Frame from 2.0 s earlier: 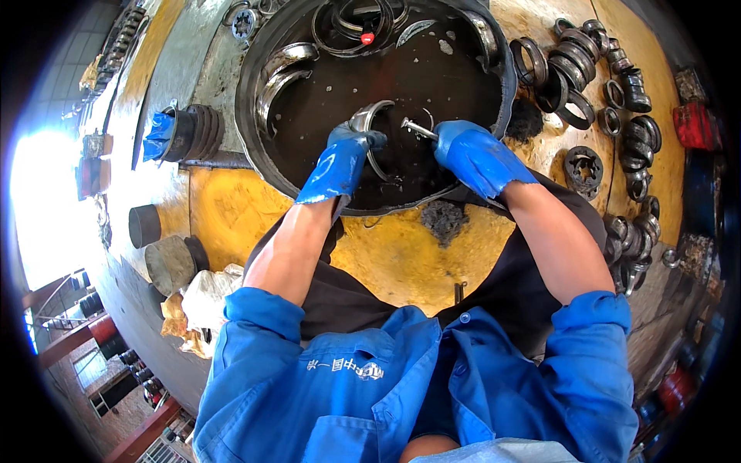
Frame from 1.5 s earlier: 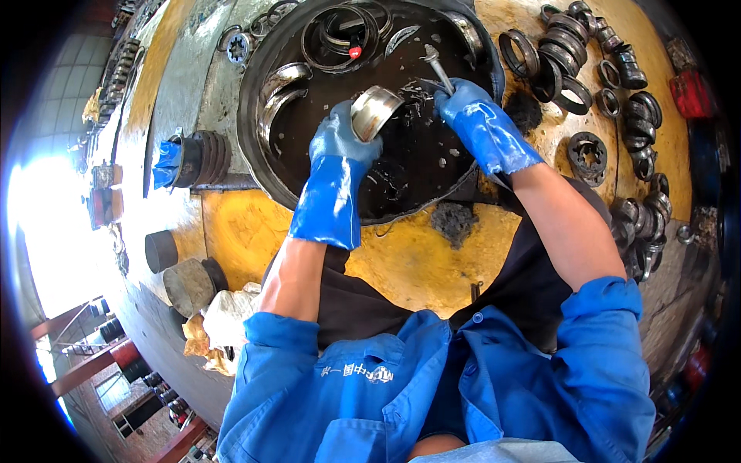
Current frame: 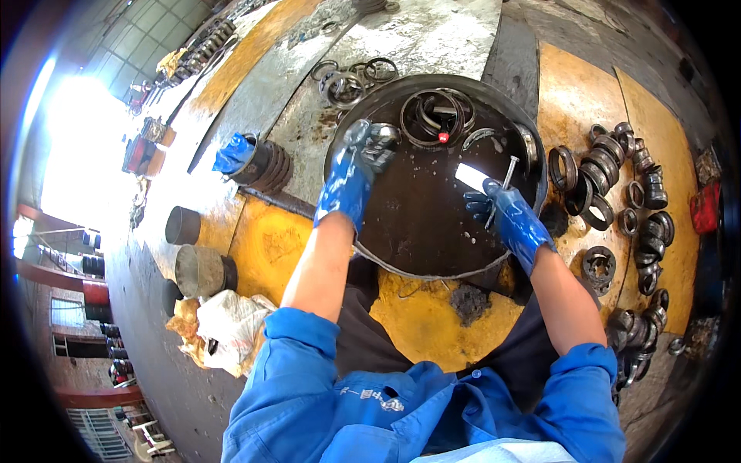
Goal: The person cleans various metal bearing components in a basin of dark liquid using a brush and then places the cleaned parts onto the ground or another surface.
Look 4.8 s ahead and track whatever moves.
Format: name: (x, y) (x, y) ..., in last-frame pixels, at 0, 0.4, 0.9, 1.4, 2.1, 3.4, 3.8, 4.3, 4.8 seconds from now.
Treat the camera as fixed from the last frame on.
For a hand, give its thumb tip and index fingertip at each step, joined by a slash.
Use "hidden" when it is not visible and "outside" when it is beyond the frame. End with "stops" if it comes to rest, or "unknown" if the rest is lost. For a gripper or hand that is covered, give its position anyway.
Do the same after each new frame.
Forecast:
grooved metal half bearing shell: (366, 155) (366, 155) (366, 155) (366, 155) (366, 150) (384, 191) (381, 191) (365, 201) (408, 193)
flat scraper and long bolt: (489, 185) (496, 185) (501, 193) (503, 196) (509, 183) (596, 202) (565, 233) (531, 206) hidden
left hand: (350, 128)/(367, 116) (357, 166)/(400, 152) (398, 208)/(411, 194) (395, 203)/(399, 193) (364, 173)/(344, 157) (385, 209)/(372, 200) (380, 212)/(360, 199) (373, 216)/(357, 202) (404, 211)/(386, 198)
right hand: (487, 181)/(474, 186) (494, 182)/(478, 189) (496, 189)/(483, 187) (503, 191)/(491, 194) (505, 178)/(498, 183) (599, 194)/(593, 198) (568, 227)/(562, 229) (556, 207)/(552, 212) (488, 149)/(480, 117)

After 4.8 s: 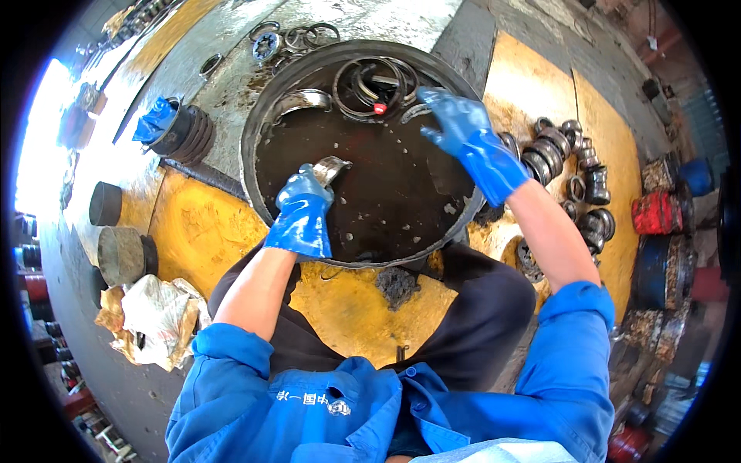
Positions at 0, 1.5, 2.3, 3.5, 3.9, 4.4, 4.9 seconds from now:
grooved metal half bearing shell: (329, 169) (358, 183) (357, 184) (346, 202) (348, 198) (349, 199) (359, 199)
brush with red-tipped handle: (380, 101) (377, 196) (371, 199) (365, 205) (371, 196) (379, 151) (378, 181)
left hand: (323, 189)/(304, 174) (362, 196)/(364, 181) (355, 205)/(345, 178) (345, 191)/(362, 177) (348, 189)/(352, 186) (315, 190)/(317, 183) (333, 195)/(337, 188)
right hand: (425, 127)/(422, 91) (361, 204)/(364, 205) (372, 206)/(369, 201) (358, 219)/(356, 212) (373, 205)/(365, 192) (381, 141)/(382, 137) (378, 174)/(378, 166)

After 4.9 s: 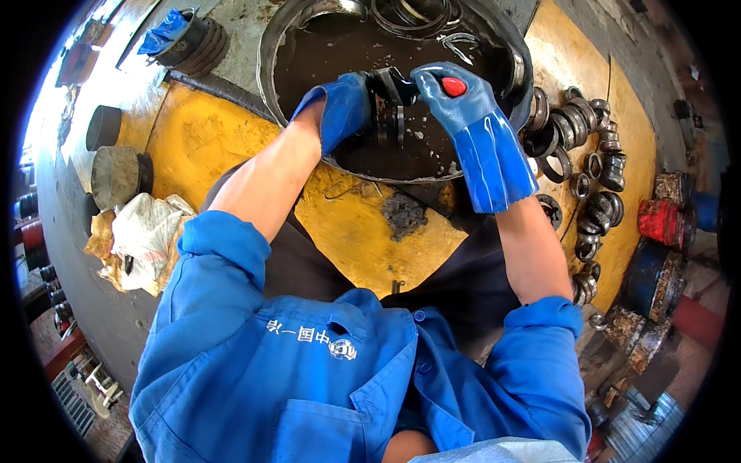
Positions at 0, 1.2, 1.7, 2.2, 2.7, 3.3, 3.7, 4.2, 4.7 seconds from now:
grooved metal half bearing shell: (388, 110) (378, 100) (378, 89) (398, 97) (398, 88) (379, 79) (378, 72) (369, 74) (377, 71)
brush with red-tipped handle: (420, 87) (404, 153) (417, 120) (452, 104) (438, 98) (425, 91) (438, 82) (414, 82) (436, 72)
left hand: (359, 103)/(364, 97) (354, 97)/(359, 98) (360, 77)/(348, 78) (386, 110)/(372, 72) (390, 114)/(383, 81) (370, 104)/(368, 71) (373, 100)/(364, 71) (366, 100)/(356, 72) (373, 96)/(358, 68)
right hand: (420, 80)/(420, 74) (401, 158)/(395, 149) (423, 126)/(416, 111) (454, 108)/(451, 98) (437, 106)/(431, 92) (435, 114)/(422, 102) (441, 96)/(431, 86) (423, 104)/(411, 92) (432, 73)/(429, 66)

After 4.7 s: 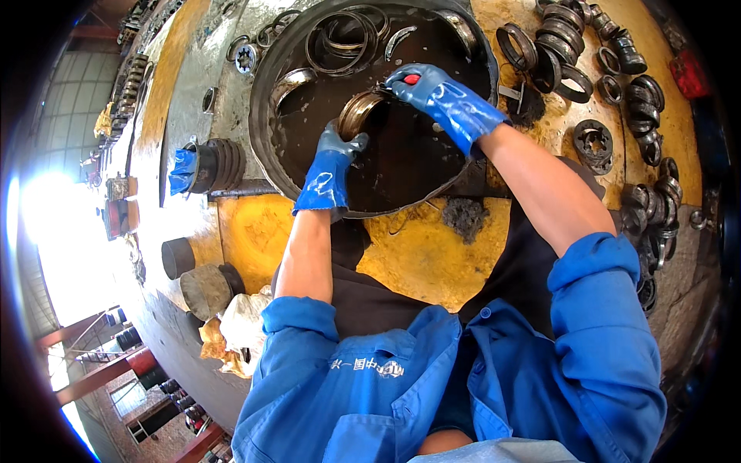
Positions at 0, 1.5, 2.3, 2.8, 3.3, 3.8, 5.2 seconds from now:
grooved metal half bearing shell: (358, 112) (383, 122) (383, 130) (395, 122) (370, 128) (381, 126) (348, 115)
brush with red-tipped handle: (396, 84) (415, 97) (414, 101) (431, 86) (376, 110) (413, 92) (338, 148)
left hand: (368, 136)/(344, 119) (385, 144)/(367, 110) (378, 157)/(360, 126) (383, 153)/(370, 122) (375, 142)/(364, 117) (378, 152)/(355, 122) (332, 130)/(328, 126)
right hand: (394, 88)/(388, 83) (405, 86)/(415, 92) (406, 76)/(408, 83) (415, 64)/(425, 75) (365, 97)/(368, 102) (401, 79)/(406, 85) (341, 163)/(334, 157)

